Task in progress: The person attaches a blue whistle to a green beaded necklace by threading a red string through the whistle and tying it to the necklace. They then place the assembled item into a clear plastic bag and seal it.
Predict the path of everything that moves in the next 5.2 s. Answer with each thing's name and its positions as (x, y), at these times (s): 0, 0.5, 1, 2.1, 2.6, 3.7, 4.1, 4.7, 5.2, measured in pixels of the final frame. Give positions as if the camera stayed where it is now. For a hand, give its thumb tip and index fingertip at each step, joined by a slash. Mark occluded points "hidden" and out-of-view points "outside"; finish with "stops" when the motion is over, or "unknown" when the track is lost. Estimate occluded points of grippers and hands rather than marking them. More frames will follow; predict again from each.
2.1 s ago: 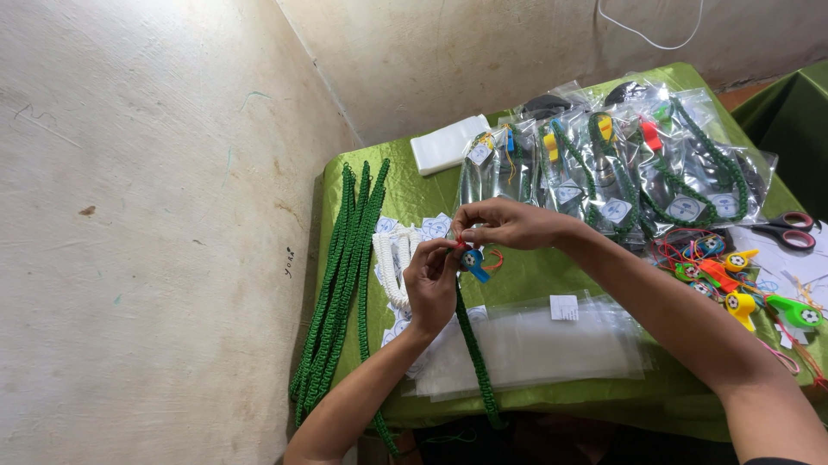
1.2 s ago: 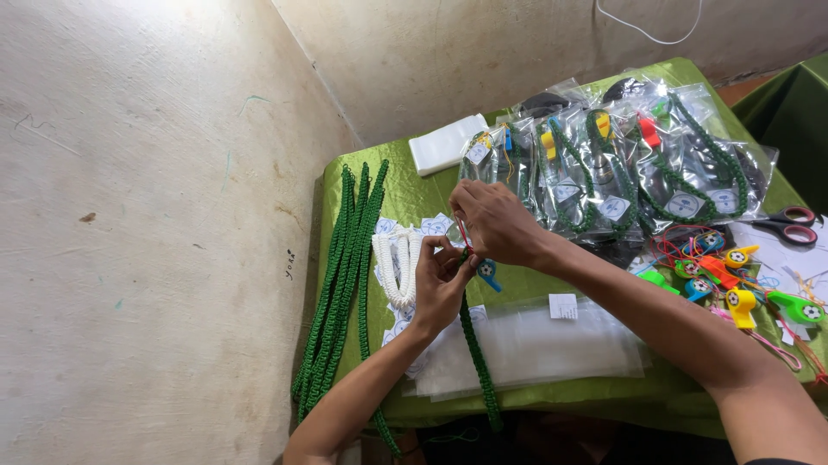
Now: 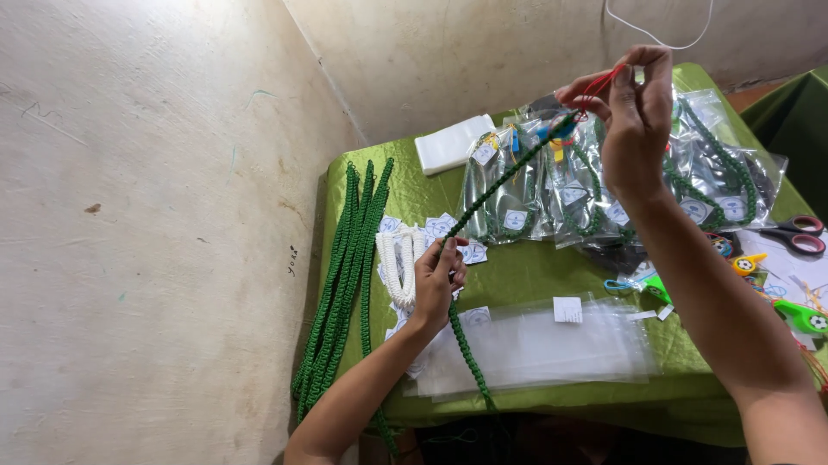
green braided necklace: (453, 234) (411, 222) (397, 260) (407, 275) (418, 269) (498, 278) (499, 280) (508, 272) (508, 264)
blue whistle with red string: (564, 128) (516, 224) (502, 311) (481, 328) (543, 290) hidden hidden hidden (604, 274)
small white paper label: (568, 310) (568, 310) (568, 310) (568, 310) (568, 310) (568, 310) (568, 310) (568, 310) (568, 291)
left hand: (452, 242)/(467, 247) (388, 232)/(414, 237) (362, 221)/(379, 237) (345, 222)/(350, 225) (321, 231)/(354, 253) (442, 293)/(441, 282) (444, 297)/(444, 285) (458, 298)/(459, 263) (515, 330)/(513, 294)
right hand: (624, 71)/(618, 67) (498, 169)/(484, 174) (454, 267)/(445, 267) (438, 287)/(443, 293) (462, 268)/(439, 281) (560, 273)/(557, 267) (561, 276)/(560, 271) (558, 306)/(565, 288) (559, 311)/(567, 293)

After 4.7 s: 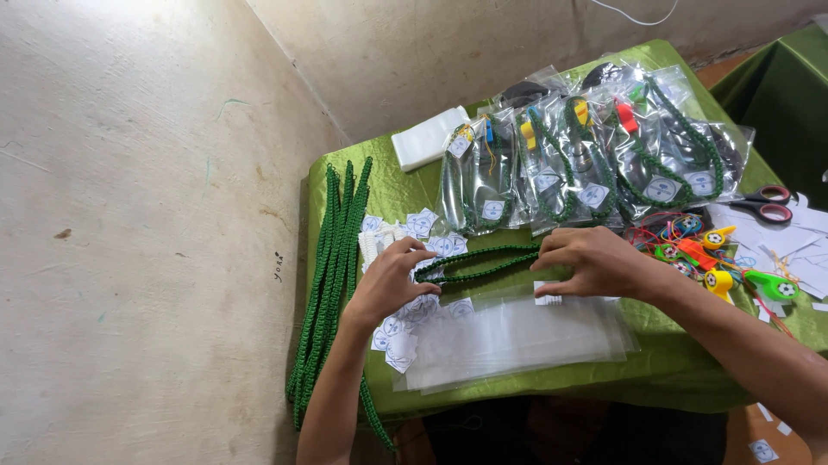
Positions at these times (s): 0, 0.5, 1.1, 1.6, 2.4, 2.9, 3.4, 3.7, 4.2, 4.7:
small white paper label: (547, 293) (544, 277) (541, 277) (540, 277) (505, 283) hidden hidden hidden hidden hidden
left hand: (438, 291)/(437, 257) (494, 318)/(491, 283) (495, 326)/(493, 291) (501, 318)/(495, 289) (496, 279)/(497, 284) (408, 225)/(400, 222) (501, 326)/(500, 284) (501, 334)/(496, 290) (492, 333)/(487, 290) (488, 332)/(480, 297)
right hand: (534, 292)/(541, 274) (536, 297)/(544, 278) (543, 287)/(542, 271) (541, 286)/(545, 276) (518, 286)/(507, 271) (514, 313)/(517, 296) (515, 340)/(513, 292) (522, 323)/(524, 282) (542, 303)/(544, 275) (544, 277)/(532, 266)

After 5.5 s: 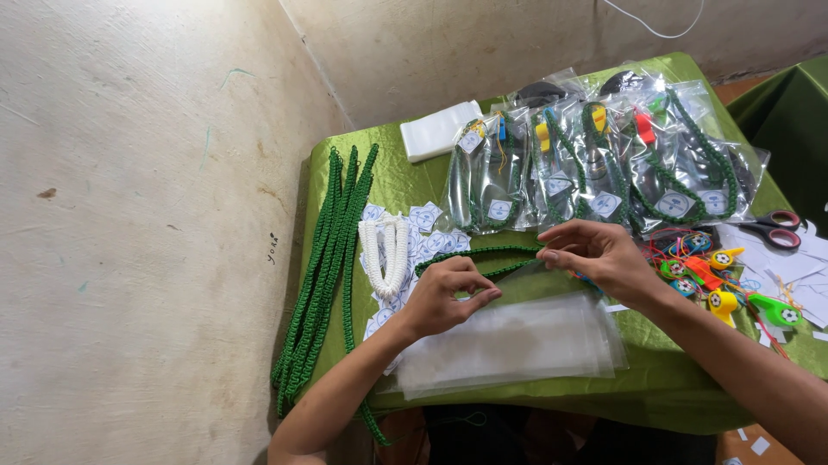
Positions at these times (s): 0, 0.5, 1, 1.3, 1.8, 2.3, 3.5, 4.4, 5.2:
clear plastic bag: (498, 323) (462, 358) (464, 357) (468, 357) (472, 360) (483, 355) (504, 329) (546, 279) (589, 213)
left hand: (496, 291)/(496, 288) (507, 302)/(506, 298) (508, 298)/(507, 293) (504, 296)/(503, 292) (510, 299)/(510, 294) (508, 300)/(509, 296) (508, 301)/(504, 304) (507, 296)/(504, 312) (449, 239)/(457, 240)
right hand: (548, 262)/(542, 241) (520, 300)/(507, 286) (522, 289)/(512, 286) (528, 283)/(520, 277) (524, 288)/(514, 282) (520, 290)/(507, 288) (554, 247)/(549, 246) (610, 194)/(610, 191) (663, 155)/(663, 162)

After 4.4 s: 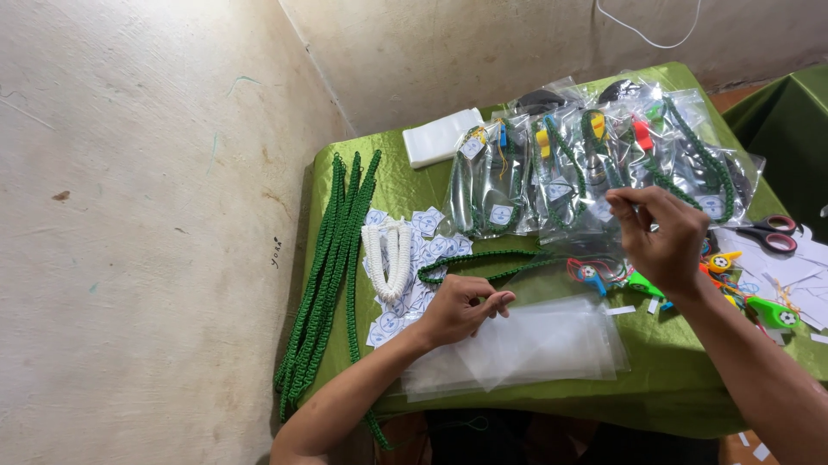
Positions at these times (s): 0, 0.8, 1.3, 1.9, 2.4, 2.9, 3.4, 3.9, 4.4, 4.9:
clear plastic bag: (550, 282) (591, 217) (588, 213) (570, 206) (493, 271) (467, 271) (468, 271) (480, 269) (467, 293) (429, 393)
left hand: (512, 299)/(508, 315) (454, 243)/(462, 244) (440, 235)/(447, 236) (465, 251)/(459, 235) (388, 224)/(395, 227) (396, 227)/(396, 237) (399, 227)/(400, 236) (398, 224)/(406, 220) (431, 232)/(443, 228) (440, 327)/(458, 329)
right hand: (612, 198)/(612, 196) (663, 161)/(663, 168) (647, 171)/(648, 174) (657, 170)/(656, 177) (579, 272)/(569, 268) (553, 256)/(538, 265) (549, 273)/(544, 257) (530, 270)/(512, 260) (522, 284)/(533, 277) (522, 276)/(512, 262)

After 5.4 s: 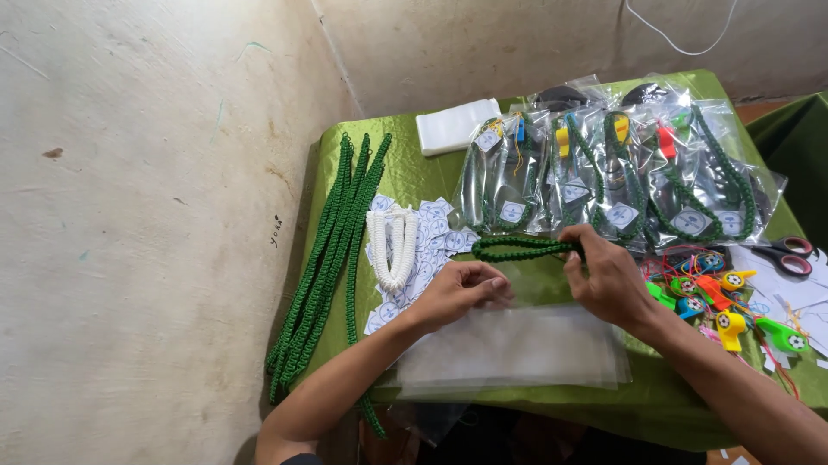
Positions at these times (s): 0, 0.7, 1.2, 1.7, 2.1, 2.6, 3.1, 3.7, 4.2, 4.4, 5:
green braided necklace: (534, 247) (557, 235) (560, 229) (546, 248) (524, 272) (516, 285) (513, 275) (501, 285) (494, 297) (491, 324) (487, 354)
blue whistle with red string: hidden hidden hidden hidden (649, 268) (637, 278) hidden hidden hidden hidden (545, 268)
clear plastic bag: (450, 351) (460, 345) (459, 346) (457, 348) (460, 348) (463, 350) (458, 355) (477, 361) (490, 355) (488, 355) (481, 371)
left hand: (504, 283)/(510, 283) (491, 270)/(492, 264) (493, 272)/(493, 264) (496, 269)/(501, 271) (506, 266)/(514, 278) (512, 312)/(517, 284) (507, 308)/(514, 285) (518, 308)/(532, 293) (515, 298)/(529, 281) (517, 303)/(532, 287) (522, 317)/(533, 296)
right hand: (570, 257)/(561, 240) (593, 235)/(578, 219) (599, 228)/(581, 213) (582, 249)/(561, 234) (554, 265)/(537, 257) (539, 284)/(521, 260) (563, 271)/(552, 252) (566, 254)/(567, 238) (552, 253)/(547, 240) (543, 262)/(532, 250) (558, 278)/(549, 249)

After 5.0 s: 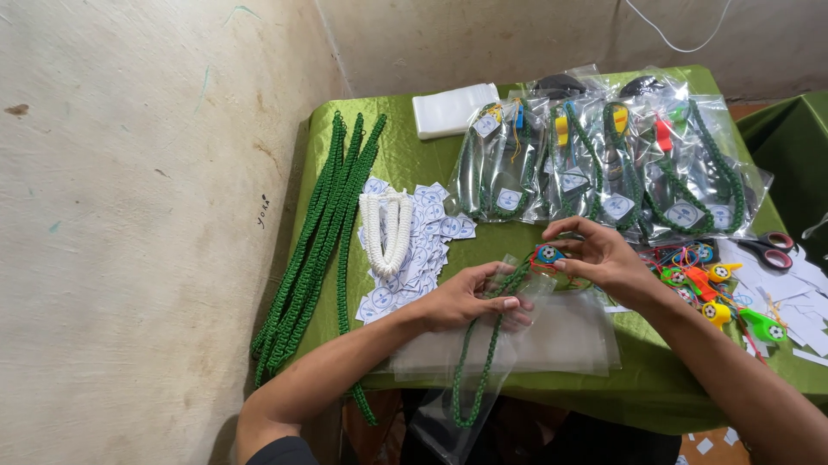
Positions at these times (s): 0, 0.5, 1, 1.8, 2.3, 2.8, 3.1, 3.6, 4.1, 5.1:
green braided necklace: (483, 341) (482, 350) (483, 366) (481, 373) (483, 370) (486, 370) (487, 372) (491, 364) (497, 343) (549, 219)
blue whistle with red string: (549, 256) (529, 266) (528, 273) (522, 292) (523, 279) (511, 282) (506, 308) (511, 309) (507, 293) (533, 195)
clear plastic bag: (479, 358) (479, 357) (479, 359) (482, 360) (483, 360) (486, 359) (486, 360) (493, 354) (499, 332) (536, 205)
left hand: (522, 304)/(532, 284) (520, 306)/(531, 280) (521, 309)/(531, 267) (515, 311)/(525, 261) (513, 318)/(526, 257) (517, 324)/(532, 255) (512, 335)/(528, 257) (516, 328)/(533, 256) (515, 314)/(528, 235) (556, 216)/(560, 161)
right hand: (556, 267)/(548, 238) (544, 266)/(539, 255) (543, 272)/(540, 263) (537, 285)/(516, 284) (545, 275)/(530, 277) (559, 270)/(541, 272) (543, 301)/(510, 289) (583, 265)/(528, 220) (568, 260)/(558, 253) (635, 70)/(658, 51)

